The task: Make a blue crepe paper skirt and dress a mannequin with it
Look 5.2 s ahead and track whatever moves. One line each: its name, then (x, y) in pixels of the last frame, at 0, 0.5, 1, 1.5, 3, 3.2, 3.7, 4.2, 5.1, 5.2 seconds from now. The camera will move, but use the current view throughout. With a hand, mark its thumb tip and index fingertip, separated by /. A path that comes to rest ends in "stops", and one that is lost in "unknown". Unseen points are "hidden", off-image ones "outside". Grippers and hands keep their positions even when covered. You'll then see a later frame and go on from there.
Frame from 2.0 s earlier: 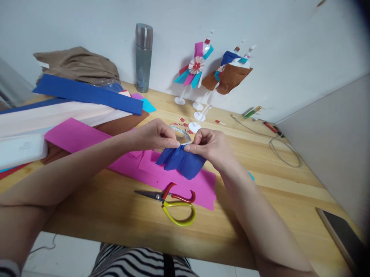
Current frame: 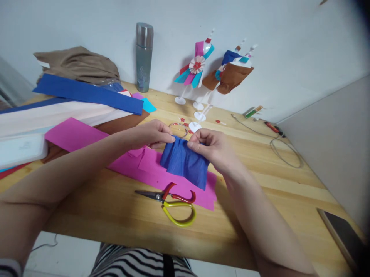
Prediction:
pleated blue crepe paper skirt: (185, 162) (184, 160) (187, 158) (188, 158) (190, 153) (191, 153) (187, 161) (182, 162) (185, 147) (187, 148)
white tape roll: hidden (180, 137) (177, 133) (174, 128) (176, 124) (178, 125) (182, 135) (180, 130) (178, 123) (178, 124)
left hand: (176, 142)/(158, 144) (173, 141)/(163, 146) (173, 139)/(167, 146) (173, 139)/(165, 145) (177, 137)/(165, 143) (177, 137)/(170, 144) (177, 143)/(168, 150) (183, 138)/(168, 146) (182, 135)/(170, 142) (182, 136)/(171, 143)

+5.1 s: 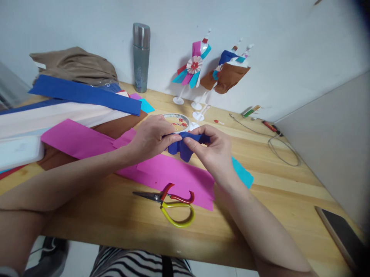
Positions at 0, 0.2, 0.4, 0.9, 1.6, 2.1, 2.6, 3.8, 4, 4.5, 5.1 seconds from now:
pleated blue crepe paper skirt: (183, 147) (184, 149) (185, 149) (185, 151) (185, 152) (185, 151) (184, 159) (181, 154) (183, 155) (183, 156) (182, 153)
white tape roll: (175, 124) (176, 125) (177, 125) (178, 126) (178, 126) (179, 128) (180, 135) (175, 128) stops
left hand: (180, 135)/(168, 142) (179, 137)/(168, 143) (180, 137)/(169, 145) (181, 139)/(168, 146) (180, 138)/(167, 146) (183, 141)/(170, 149) (178, 142)/(171, 149) (179, 140)/(167, 147) (181, 142)/(170, 148) (180, 145)/(169, 149) (178, 143)/(165, 148)
right hand: (183, 137)/(189, 138) (183, 138)/(185, 143) (185, 137)/(189, 141) (185, 138)/(189, 142) (185, 139)/(186, 140) (184, 138)/(196, 140) (182, 142)/(187, 140) (182, 142)/(184, 148) (182, 139)/(186, 146) (182, 141)/(185, 146) (187, 140)/(196, 147)

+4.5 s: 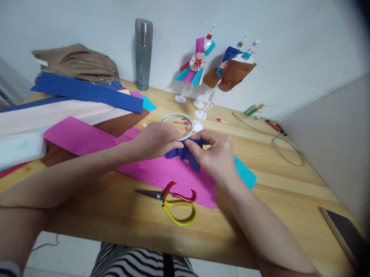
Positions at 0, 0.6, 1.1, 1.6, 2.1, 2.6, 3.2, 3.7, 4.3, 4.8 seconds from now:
pleated blue crepe paper skirt: (186, 154) (185, 151) (185, 151) (184, 155) (184, 152) (184, 152) (175, 162) (175, 146) (177, 151) (167, 170)
white tape roll: (177, 128) (179, 126) (180, 127) (181, 130) (181, 128) (181, 129) (183, 138) (186, 130) (189, 134) (170, 149)
right hand: (184, 139)/(188, 145) (190, 138)/(199, 145) (188, 139)/(194, 147) (182, 143)/(197, 145) (191, 137)/(198, 143) (190, 137)/(195, 144) (184, 145)/(185, 145) (193, 139)/(195, 140) (196, 142)/(197, 142) (179, 162)/(179, 161)

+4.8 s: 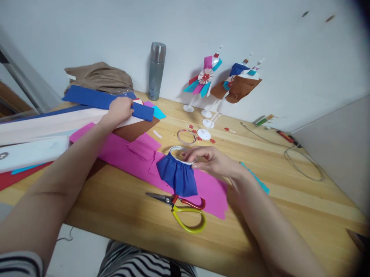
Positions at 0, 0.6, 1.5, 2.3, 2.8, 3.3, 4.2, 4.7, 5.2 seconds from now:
pleated blue crepe paper skirt: (177, 175) (178, 177) (166, 194) stops
white tape roll: (181, 155) (185, 156) (185, 172) stops
long blue crepe paper strip: (107, 102) (111, 98) (177, 130) (176, 132) (171, 132) (164, 153) (159, 144) (156, 144) (153, 165)
red and yellow handled scissors: (177, 205) (177, 205) (177, 205) (177, 205) (177, 205) (177, 205) (183, 213) (202, 256) hidden
left hand: (133, 110)/(134, 108) (134, 98)/(131, 102) (171, 136)/(178, 126) (146, 121)/(142, 123) (148, 116)/(137, 121) (155, 141)/(155, 141) (175, 131)/(173, 131) (176, 131)/(169, 133) (173, 160)/(170, 161)
right hand: (190, 168)/(189, 167) (192, 165)/(194, 166) (207, 134)/(208, 138) (220, 128)/(221, 133) (217, 133)/(221, 136) (201, 154)/(202, 155) (198, 214)/(181, 203) (234, 265)/(209, 248) unknown

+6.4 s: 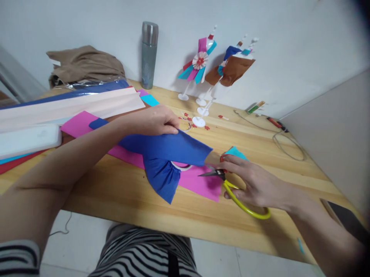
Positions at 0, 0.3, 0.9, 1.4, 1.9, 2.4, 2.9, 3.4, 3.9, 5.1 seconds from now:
long blue crepe paper strip: (154, 145) (149, 148) (149, 151) (157, 141) (161, 138) (161, 133) stops
red and yellow handled scissors: (227, 180) (223, 177) (223, 179) (224, 173) (221, 169) (221, 166) (220, 165) (218, 163) (216, 161) (204, 159)
left hand: (174, 131)/(168, 137) (171, 133)/(163, 138) (165, 150)/(165, 147) (173, 130)/(170, 133) (176, 125)/(171, 130) (175, 119)/(170, 123) (175, 117)/(169, 121) (174, 117)/(166, 122) (179, 115)/(173, 119) (178, 113)/(172, 116)
right hand: (226, 187)/(212, 172) (223, 184)/(209, 173) (222, 185)/(209, 173) (222, 179)/(210, 167) (220, 173)/(206, 164) (219, 171)/(206, 160) (218, 170)/(207, 160) (214, 166)/(203, 156) (215, 163)/(206, 155) (204, 156)/(201, 153)

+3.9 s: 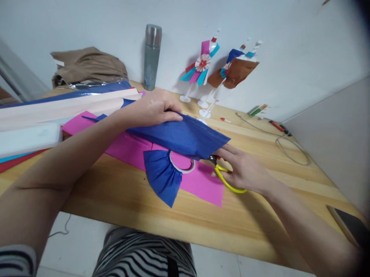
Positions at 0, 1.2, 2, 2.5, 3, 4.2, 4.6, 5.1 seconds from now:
long blue crepe paper strip: (165, 134) (164, 132) (162, 131) (159, 130) (159, 130) (162, 131) (162, 127) (164, 130)
red and yellow handled scissors: (219, 164) (206, 162) (202, 159) (201, 153) (202, 153) (200, 153) (199, 150) hidden
left hand: (182, 116)/(175, 120) (181, 113)/(175, 117) (179, 112)/(176, 115) (177, 109)/(177, 114) (177, 110)/(174, 115) (179, 112)/(172, 117) (177, 107)/(170, 114) (180, 111)/(175, 117)
right hand: (218, 166)/(208, 158) (207, 158)/(203, 155) (200, 150)/(204, 148) (196, 147)/(202, 147) (194, 151)/(202, 151) (191, 153)/(196, 148) (189, 152)/(190, 146) unknown

